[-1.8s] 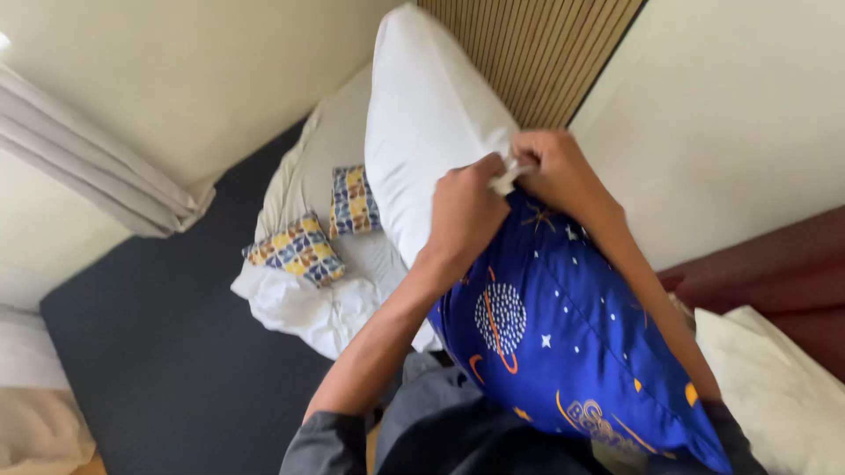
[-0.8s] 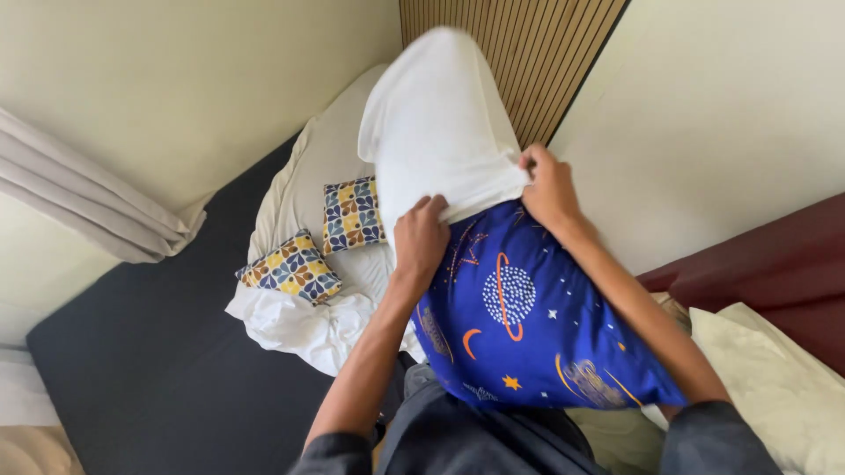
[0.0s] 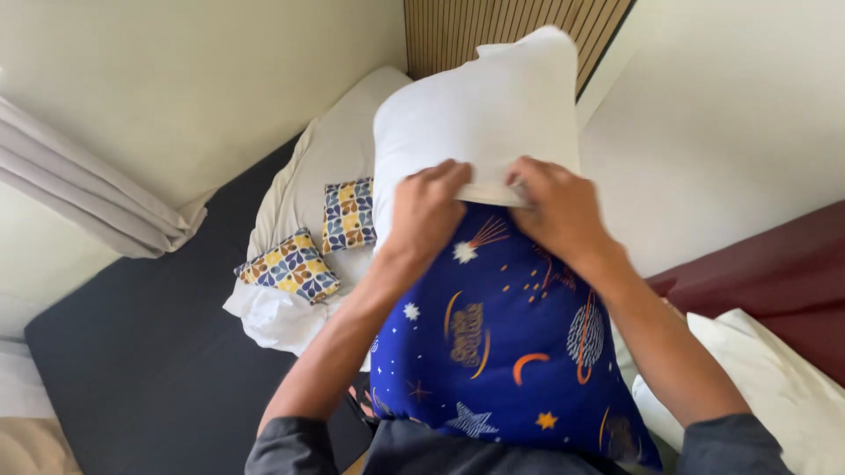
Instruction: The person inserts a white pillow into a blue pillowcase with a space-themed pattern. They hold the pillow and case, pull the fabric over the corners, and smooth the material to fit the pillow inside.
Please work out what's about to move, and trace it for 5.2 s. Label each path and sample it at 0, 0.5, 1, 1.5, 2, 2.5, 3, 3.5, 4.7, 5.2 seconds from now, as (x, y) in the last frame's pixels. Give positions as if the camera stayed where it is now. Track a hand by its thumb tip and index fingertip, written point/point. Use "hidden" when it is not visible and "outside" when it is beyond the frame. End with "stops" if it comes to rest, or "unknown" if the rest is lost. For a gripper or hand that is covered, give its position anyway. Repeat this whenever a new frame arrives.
blue space-patterned pillow: (495, 330) (486, 348) (484, 350) (461, 339) (461, 351) (458, 340) (473, 370) (469, 378) (476, 342) (507, 343)
white pillowcase: (478, 121) (461, 183) (472, 170) (444, 180) (433, 197) (469, 167) (412, 162) (467, 175) (441, 187) (380, 207)
left hand: (450, 195)/(469, 178) (458, 258)/(473, 255) (433, 267)/(458, 258) (435, 233)/(453, 223) (432, 249)/(453, 241) (429, 255)/(436, 236) (517, 208)/(536, 202) (464, 236)/(464, 208) (421, 225)/(424, 206) (469, 196)/(472, 189)
right hand: (518, 204)/(511, 180) (494, 259)/(480, 255) (488, 273)/(470, 268) (475, 237)/(464, 228) (451, 288)/(455, 254) (479, 227)/(493, 236) (533, 208)/(533, 233) (500, 260)/(531, 282) (498, 219)/(494, 218) (485, 197)/(473, 188)

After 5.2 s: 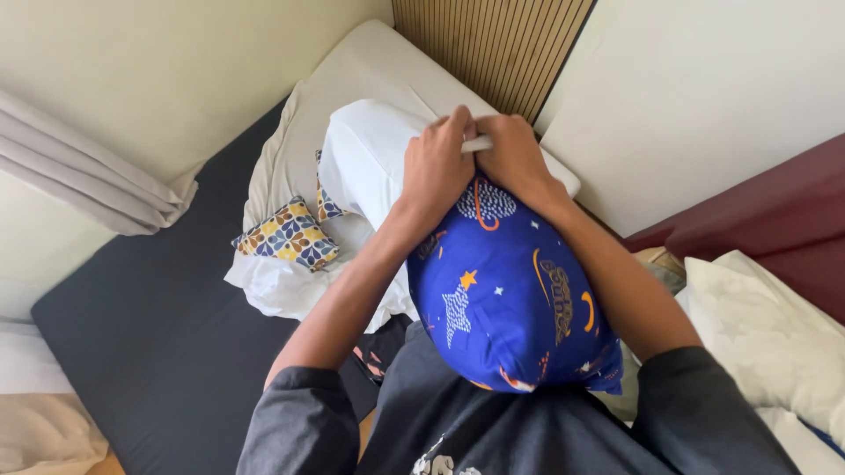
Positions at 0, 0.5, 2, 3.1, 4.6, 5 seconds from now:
blue space-patterned pillow: (508, 290) (530, 286) (539, 262) (536, 271) (506, 318) (508, 341)
white pillowcase: (372, 158) (392, 144) (397, 94) (457, 61) (420, 107) (428, 100)
left hand: (464, 140)/(467, 132) (453, 131)/(453, 116) (482, 108)/(491, 82) (411, 135)/(417, 121) (460, 154)/(471, 153) (488, 178)/(511, 167)
right hand: (481, 143)/(468, 135) (463, 193)/(459, 112) (485, 149)/(504, 101) (541, 108)/(545, 96) (485, 170)/(486, 148) (507, 166)/(526, 183)

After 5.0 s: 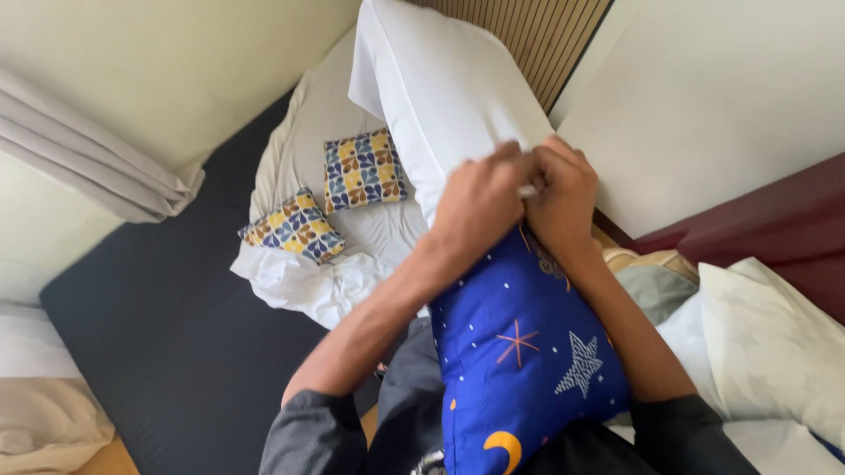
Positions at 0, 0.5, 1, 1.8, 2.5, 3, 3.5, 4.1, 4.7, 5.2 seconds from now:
blue space-patterned pillow: (522, 350) (511, 324) (517, 332) (530, 304) (573, 228) (588, 230) (497, 271) (512, 295) (508, 317) (506, 265)
white pillowcase: (446, 99) (427, 115) (429, 153) (385, 103) (387, 61) (405, 45) (356, 79) (406, 69) (350, 118) (444, 60)
left hand: (507, 182)/(531, 171) (449, 173)/(465, 157) (527, 237)/(532, 239) (485, 130)/(474, 108) (474, 54)/(480, 30) (493, 47)/(486, 34) (486, 15)/outside (474, 104)/(455, 99) (477, 106)/(469, 113) (401, 125)/(405, 96)
right hand: (526, 169)/(545, 188) (466, 216)/(477, 192) (459, 236)/(459, 223) (500, 109)/(498, 116) (535, 70)/(504, 54) (492, 24)/(509, 34) outside (554, 57)/(546, 76) (496, 140)/(520, 113) (577, 40)/(588, 39)

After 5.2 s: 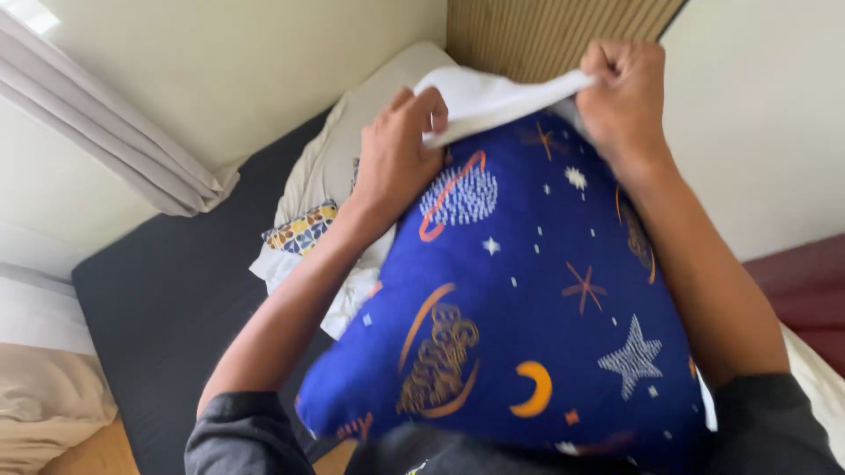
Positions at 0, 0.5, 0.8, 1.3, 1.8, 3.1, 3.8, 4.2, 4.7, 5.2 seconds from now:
blue space-patterned pillow: (515, 297) (533, 287) (572, 289) (614, 264) (596, 265) (532, 326) (501, 266) (569, 290) (556, 302) (562, 282)
white pillowcase: (475, 99) (393, 101) (370, 98) (411, 84) (514, 37) (491, 129) (468, 61) (404, 113) (457, 103) (447, 83)
left hand: (428, 154)/(436, 129) (490, 70)/(470, 83) (476, 101)/(496, 28) (520, 35)/outside (455, 143)/(472, 104) (512, 209)/(518, 189) (427, 93)/(439, 73) (501, 135)/(538, 105) (477, 174)/(492, 148) (533, 109)/(567, 54)
right hand: (603, 92)/(613, 93) (531, 99)/(518, 24) (572, 40)/(575, 45) (549, 33)/(525, 9) (670, 64)/(645, 36) (563, 180)/(538, 190) (566, 170)/(560, 162) (512, 162)/(507, 128) (549, 168)/(531, 157) (536, 118)/(545, 112)

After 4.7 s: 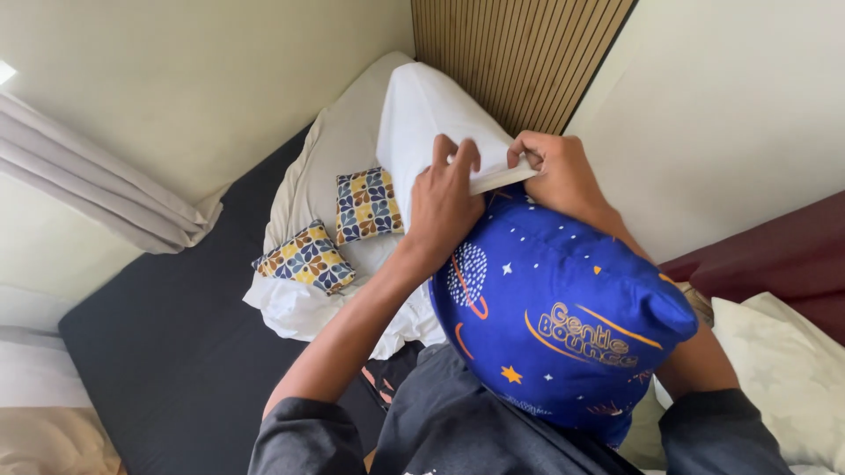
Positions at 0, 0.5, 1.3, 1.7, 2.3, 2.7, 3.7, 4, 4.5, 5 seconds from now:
blue space-patterned pillow: (554, 310) (559, 291) (594, 287) (596, 303) (538, 339) (542, 301) (576, 290) (578, 279) (602, 271) (576, 257)
white pillowcase: (433, 125) (421, 108) (424, 112) (491, 99) (438, 170) (454, 130) (374, 174) (383, 144) (413, 83) (395, 87)
left hand: (461, 192)/(473, 167) (508, 126)/(535, 71) (521, 116)/(534, 87) (447, 147)/(444, 138) (477, 208)/(494, 202) (435, 190)/(445, 175) (478, 145)/(480, 122) (450, 177)/(447, 153) (462, 145)/(477, 120) (454, 84)/(471, 65)
right hand: (531, 177)/(512, 169) (512, 132)/(520, 125) (544, 123)/(548, 111) (572, 161)/(550, 137) (499, 217)/(486, 198) (569, 137)/(542, 140) (502, 115)/(519, 111) (532, 96)/(535, 99) (567, 59)/(572, 57) (547, 38)/(563, 42)

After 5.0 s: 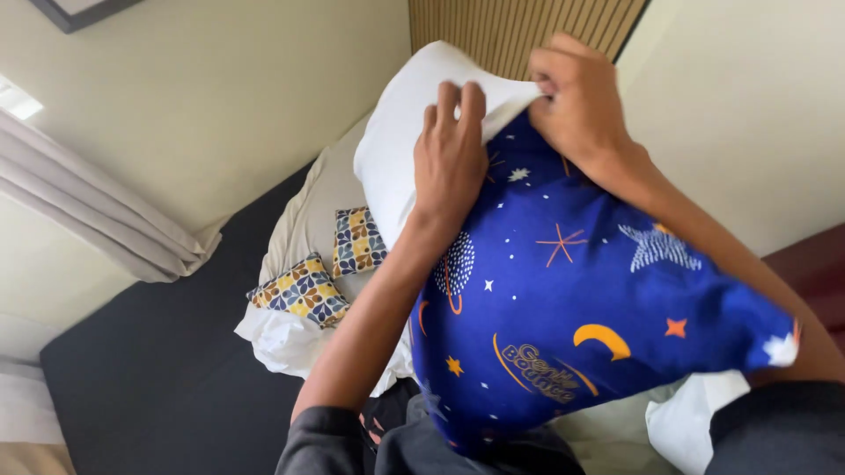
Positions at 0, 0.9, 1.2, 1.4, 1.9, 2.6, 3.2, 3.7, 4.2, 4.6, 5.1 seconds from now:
blue space-patterned pillow: (568, 284) (489, 349) (467, 326) (455, 326) (521, 345) (557, 354) (586, 322) (549, 339) (466, 442) (444, 392) (460, 397)
white pillowcase: (407, 125) (437, 155) (458, 154) (458, 149) (396, 169) (455, 144) (471, 142) (493, 146) (365, 249) (402, 216) (297, 285)
left hand: (459, 125)/(475, 110) (476, 189)/(488, 166) (418, 199)/(428, 189) (417, 193)/(416, 185) (491, 193)/(499, 168) (519, 188)/(528, 187) (479, 218)/(490, 186) (414, 191)/(434, 174) (457, 250)/(483, 247) (339, 267)/(343, 250) (405, 227)/(402, 207)
right hand: (542, 90)/(555, 94) (494, 196)/(485, 185) (525, 189)/(515, 195) (521, 193)/(516, 195) (504, 203)/(506, 194) (522, 189)/(531, 163) (571, 171)/(561, 167) (574, 187)/(587, 185) (477, 268)/(467, 237) (511, 220)/(483, 218) (435, 218)/(436, 219)

